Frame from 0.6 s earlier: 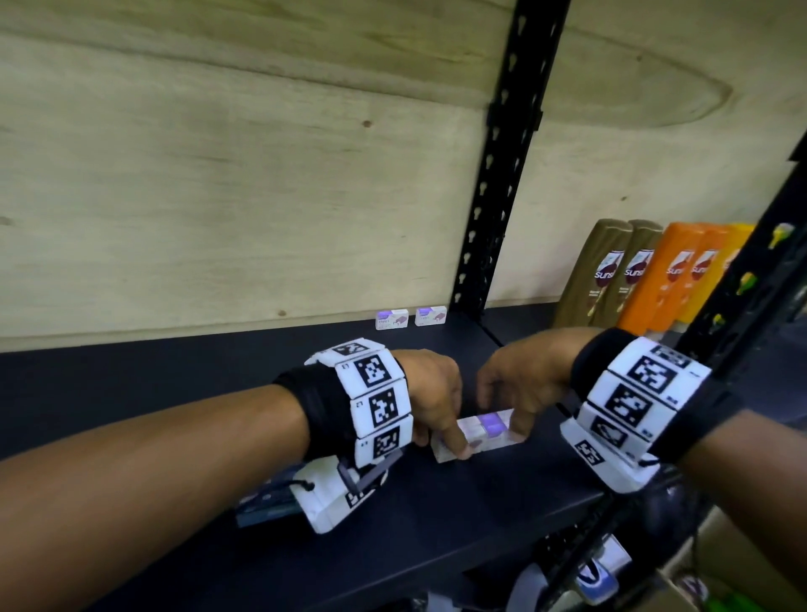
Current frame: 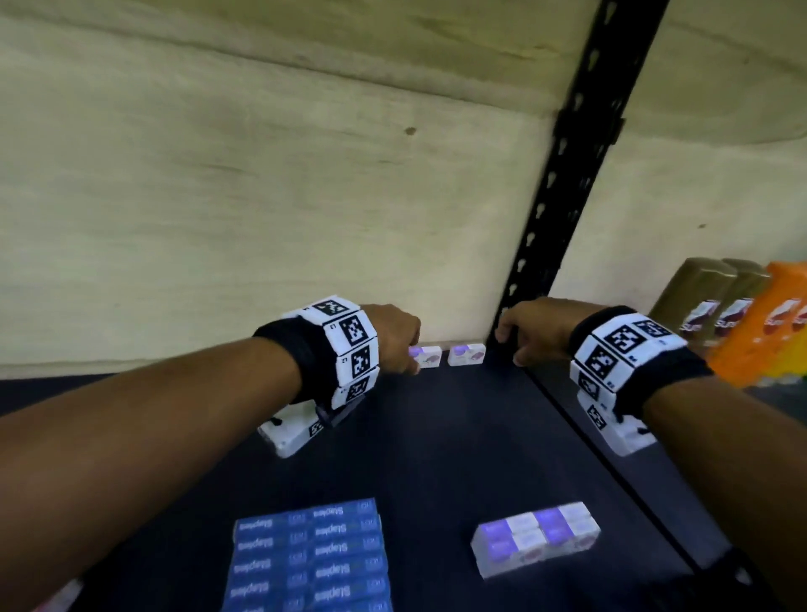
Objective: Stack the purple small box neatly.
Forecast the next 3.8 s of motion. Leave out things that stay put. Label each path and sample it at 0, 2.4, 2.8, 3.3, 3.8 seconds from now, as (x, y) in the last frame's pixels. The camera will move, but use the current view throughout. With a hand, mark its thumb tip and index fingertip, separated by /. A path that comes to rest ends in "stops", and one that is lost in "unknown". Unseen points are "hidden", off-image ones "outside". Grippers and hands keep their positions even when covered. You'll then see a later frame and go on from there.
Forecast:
small purple and white box: (426, 356) (499, 523) (513, 519) (521, 517) (504, 523)
small purple and white box: (467, 355) (575, 509) (565, 511) (559, 513) (563, 521)
left hand: (424, 366)/(412, 338) (473, 551)/(483, 517) (512, 577)/(479, 515) (527, 577)/(489, 511) (367, 427)/(356, 348)
right hand: (515, 359)/(502, 338) (608, 511)/(586, 495) (608, 557)/(562, 504) (597, 555)/(547, 499) (457, 414)/(446, 370)

